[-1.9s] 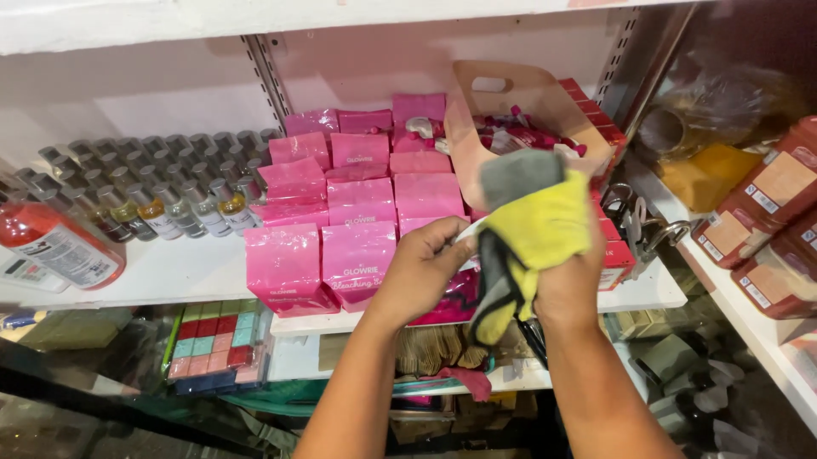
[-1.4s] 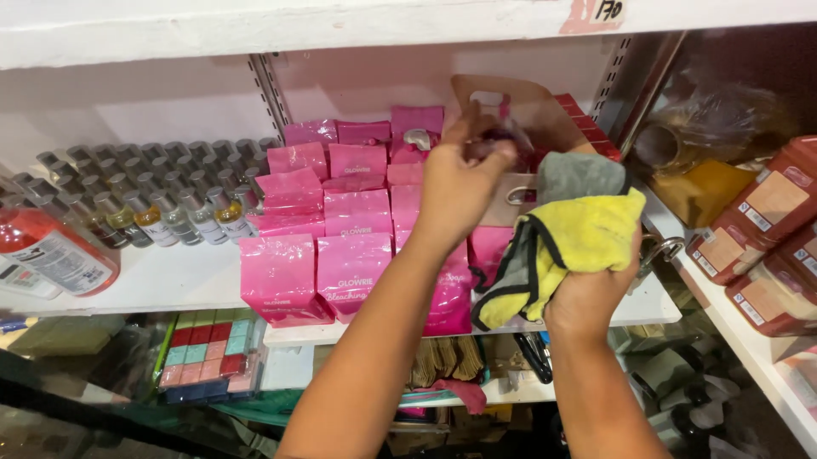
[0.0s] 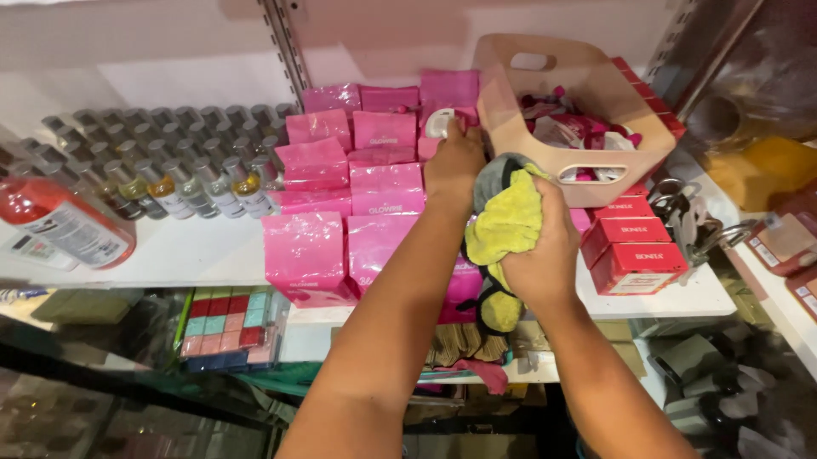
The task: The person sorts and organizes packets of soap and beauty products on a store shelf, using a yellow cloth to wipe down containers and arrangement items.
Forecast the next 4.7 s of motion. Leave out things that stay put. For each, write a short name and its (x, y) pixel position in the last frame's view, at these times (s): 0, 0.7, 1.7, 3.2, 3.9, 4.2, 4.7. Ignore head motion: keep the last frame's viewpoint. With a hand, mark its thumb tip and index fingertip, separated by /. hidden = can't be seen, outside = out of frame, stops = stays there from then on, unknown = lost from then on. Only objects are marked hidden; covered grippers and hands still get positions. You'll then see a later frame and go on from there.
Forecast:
yellow and grey cloth: (506, 229) (504, 237) (528, 242) (470, 234) (468, 232) (471, 235) (520, 222)
white sachet with pink cap: (439, 124) (428, 136) (485, 212) hidden hidden hidden hidden
white sachet with pink cap: hidden hidden hidden hidden (449, 145) (451, 143) (422, 122)
left hand: (477, 143)/(475, 137) (467, 152)/(468, 129) (486, 219)/(484, 195) (452, 160)/(434, 123) (455, 150)/(432, 141) (452, 156)/(430, 144) (421, 141)/(414, 132)
right hand: (498, 225)/(531, 179) (495, 231)/(526, 184) (525, 219)/(552, 184) (469, 236)/(489, 181) (467, 236)/(488, 184) (471, 240)/(490, 185) (527, 208)/(547, 171)

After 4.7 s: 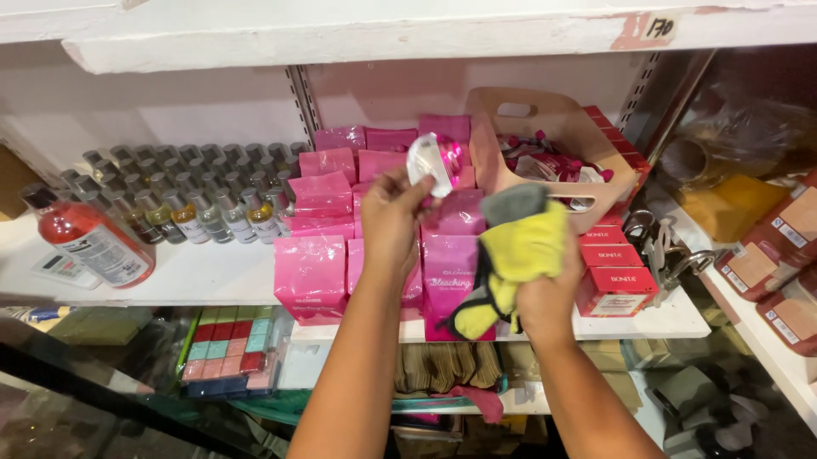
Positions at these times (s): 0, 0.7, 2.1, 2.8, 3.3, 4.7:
yellow and grey cloth: (517, 255) (530, 248) (430, 219) (429, 217) (456, 218) (630, 245)
white sachet with pink cap: (429, 163) (485, 234) hidden hidden hidden hidden
white sachet with pink cap: hidden hidden hidden hidden (362, 131) (544, 118)
left hand: (428, 180)/(422, 171) (485, 247)/(485, 232) (413, 190)/(401, 140) (408, 196)/(414, 148) (384, 147)/(360, 127) (553, 134)/(522, 114)
right hand: (523, 242)/(542, 209) (532, 231)/(546, 196) (446, 227)/(448, 168) (442, 230)/(450, 173) (448, 212)/(478, 174) (646, 232)/(667, 215)

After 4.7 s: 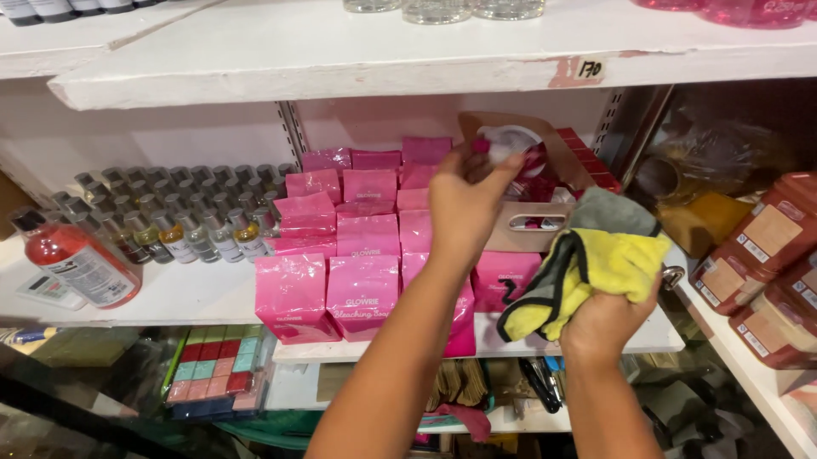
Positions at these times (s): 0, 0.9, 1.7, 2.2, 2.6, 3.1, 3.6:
yellow and grey cloth: (594, 265) (596, 262) (587, 239) (586, 239) (533, 252) (411, 259) (491, 205)
beige plastic basket: (536, 189) (536, 189) (524, 179) (518, 179) (465, 170) (360, 195) (354, 191)
left hand: (514, 159)/(486, 139) (457, 266)/(464, 230) (515, 207)/(467, 186) (483, 196)/(467, 167) (413, 196)/(418, 167) (314, 228)/(311, 187) (379, 233)/(358, 183)
right hand: (608, 253)/(627, 235) (610, 250)/(630, 234) (598, 221)/(620, 199) (597, 222)/(598, 207) (547, 244)/(522, 252) (418, 251)/(434, 211) (483, 203)/(526, 167)

